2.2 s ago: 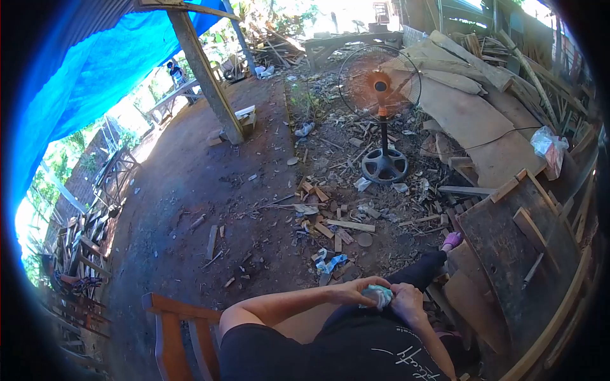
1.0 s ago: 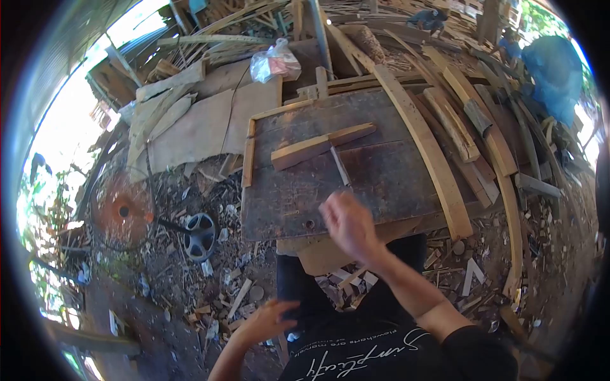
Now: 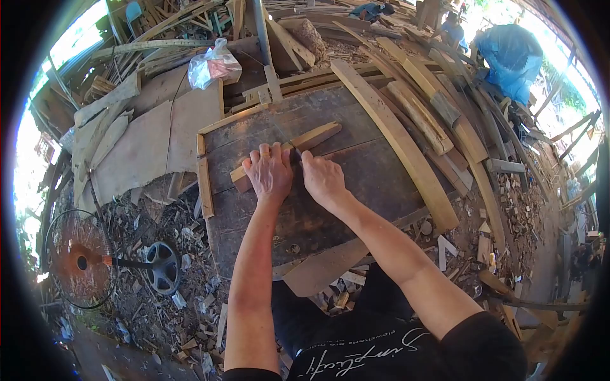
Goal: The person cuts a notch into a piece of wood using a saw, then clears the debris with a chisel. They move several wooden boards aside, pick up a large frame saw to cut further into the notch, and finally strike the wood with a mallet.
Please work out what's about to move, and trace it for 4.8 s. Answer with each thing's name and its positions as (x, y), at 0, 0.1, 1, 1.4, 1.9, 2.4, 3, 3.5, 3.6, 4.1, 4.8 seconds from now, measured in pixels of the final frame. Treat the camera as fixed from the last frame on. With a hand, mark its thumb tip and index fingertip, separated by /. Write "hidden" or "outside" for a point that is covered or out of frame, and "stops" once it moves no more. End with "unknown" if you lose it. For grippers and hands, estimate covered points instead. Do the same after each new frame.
short wooden piece: (289, 150) (288, 152) (286, 151) (285, 152) (276, 155) hidden hidden hidden hidden (282, 148) (282, 148)
long metal-handled file: (296, 154) (297, 156) (298, 156) (295, 155) (291, 144) (279, 146) (266, 148) (276, 146) (278, 146) (289, 145) (301, 159)
left hand: (288, 151)/(279, 147) (286, 151)/(277, 148) (284, 151)/(275, 148) (283, 151)/(275, 149) (283, 175)/(271, 161) (293, 268)/(266, 242) (316, 260)/(298, 240) (244, 285)/(234, 264) (254, 216)/(251, 200) (285, 153)/(271, 141) (285, 153)/(274, 140)
right hand: (308, 164)/(312, 166) (310, 170)/(315, 171) (316, 180)/(321, 179) (310, 173)/(316, 173) (304, 162)/(307, 158) (285, 175)/(299, 171) (301, 154)/(303, 141) (295, 168)/(299, 163) (294, 164)/(303, 165) (297, 160)/(307, 162) (321, 184)/(328, 186)

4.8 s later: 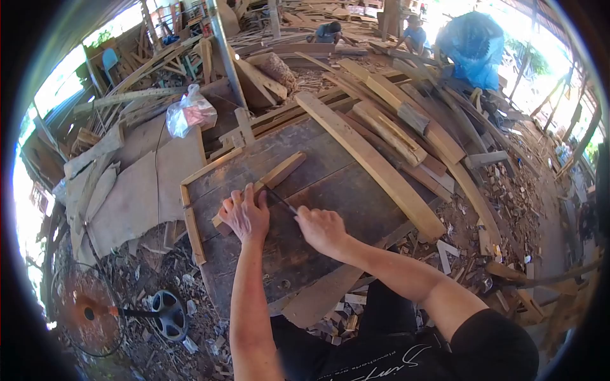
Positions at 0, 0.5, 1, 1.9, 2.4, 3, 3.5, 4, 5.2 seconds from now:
long metal-handled file: (278, 198) (273, 195) (269, 192) (268, 191) (270, 195) (271, 197) (269, 196) (265, 193) (273, 199)
right hand: (300, 219)/(307, 220) (288, 210)/(295, 211) (275, 200)/(287, 203) (277, 201)/(286, 204) (281, 207)/(290, 209) (282, 209)/(290, 212) (278, 206)/(288, 211) (270, 199)/(280, 204) (289, 217)/(298, 220)

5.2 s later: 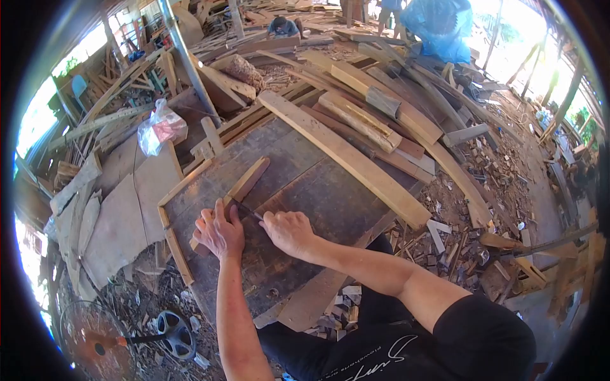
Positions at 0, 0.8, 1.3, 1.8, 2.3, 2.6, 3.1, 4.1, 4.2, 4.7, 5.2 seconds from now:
long metal-handled file: (246, 210) (238, 202) (231, 200) (233, 203) (238, 206) (233, 203) (236, 204) (242, 207) (236, 204) stops
left hand: (234, 210)/(221, 202) (224, 198)/(218, 201) stops
right hand: (265, 225)/(275, 226) (254, 216)/(264, 218) (237, 205)/(246, 204) (247, 213)/(251, 213) (256, 220)/(261, 220) (241, 210)/(251, 211) (248, 215)/(258, 216) (263, 221)/(269, 223) (248, 214)/(256, 214) (247, 214)/(257, 216) (248, 211)/(253, 212)

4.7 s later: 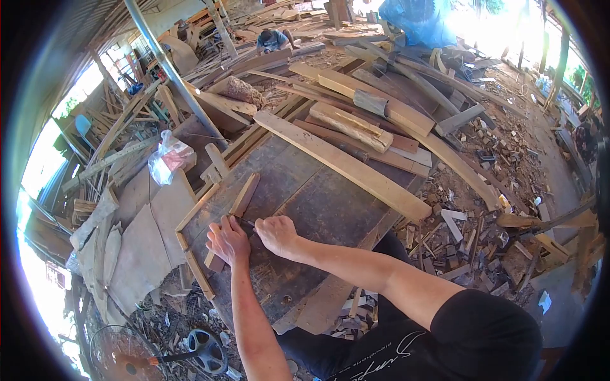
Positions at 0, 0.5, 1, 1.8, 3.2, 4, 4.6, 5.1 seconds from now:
right hand: (255, 230)/(265, 230) (256, 226)/(260, 227) (260, 229)/(265, 228) (255, 228)/(262, 228) (266, 238)/(276, 239) (259, 230)/(265, 231) (266, 235)/(271, 236) (259, 232)/(265, 233)

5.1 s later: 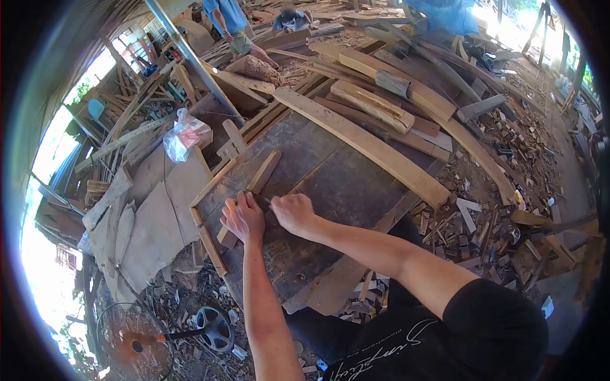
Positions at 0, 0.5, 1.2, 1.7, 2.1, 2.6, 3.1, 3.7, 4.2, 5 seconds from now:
short wooden piece: (251, 195) (250, 195) (251, 196) (252, 197) (252, 196) (252, 196) (252, 197) (251, 197) (249, 199) (253, 207)
long metal-handled file: (263, 199) (261, 198) (267, 203) (265, 201) (267, 203) (265, 202) (261, 198) (267, 203) (269, 202) (329, 178)
left hand: (250, 195)/(245, 196) (249, 195)/(243, 195) (248, 196)/(242, 195) (251, 198)/(245, 198) (252, 197)/(246, 196) (251, 197)/(245, 197) (251, 197)/(246, 197) (250, 197)/(245, 199) (249, 197)/(243, 200) (260, 209)/(246, 201)
right hand: (276, 208)/(281, 209) (274, 207)/(279, 209) (285, 214)/(292, 217) (281, 213)/(284, 213) (283, 215)/(289, 215) (276, 213)/(285, 214) (275, 209)/(280, 210) (285, 213)/(292, 214) (290, 216)/(297, 217) (368, 209)/(381, 210)

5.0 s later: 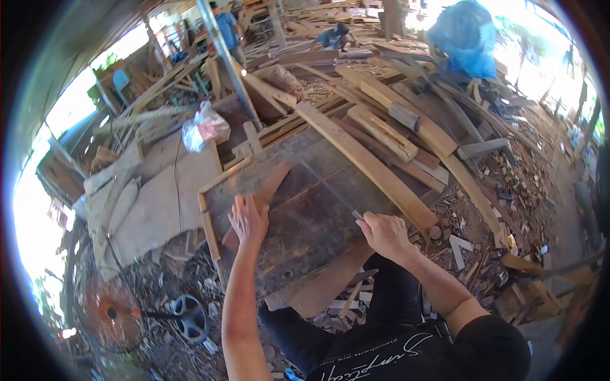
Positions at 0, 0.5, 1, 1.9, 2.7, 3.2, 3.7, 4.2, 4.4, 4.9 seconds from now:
short wooden piece: (259, 203) (274, 210) (277, 209) (273, 211) (271, 211) (268, 210) (260, 215) (266, 213) (271, 211) (286, 205)
long metal-handled file: (332, 189) (365, 125) (339, 154) (340, 183) stops
chisel with a round handle: hidden hidden hidden (349, 168) (349, 168) (349, 168) (335, 161) (337, 168) stops
long pale wooden board: (371, 164) (371, 164) (371, 164) (364, 157) (382, 98) (385, 119) (390, 124) stops
left hand: (265, 205)/(254, 196) (272, 214)/(265, 208) (271, 213)/(265, 210) (270, 215)/(264, 210) (269, 216)/(263, 211) (268, 214)/(262, 209) (263, 214)/(260, 211) (270, 212)/(262, 211) (271, 211)/(264, 210) (344, 212)/(329, 199)
right hand: (361, 221)/(372, 225) (384, 150)/(391, 154) (357, 180)/(362, 183) (399, 208)/(411, 187) (428, 148)/(438, 129) (416, 141)/(424, 133) (343, 174)/(348, 162) (412, 172)/(416, 165) (486, 155)/(486, 158) (484, 132)/(489, 128)

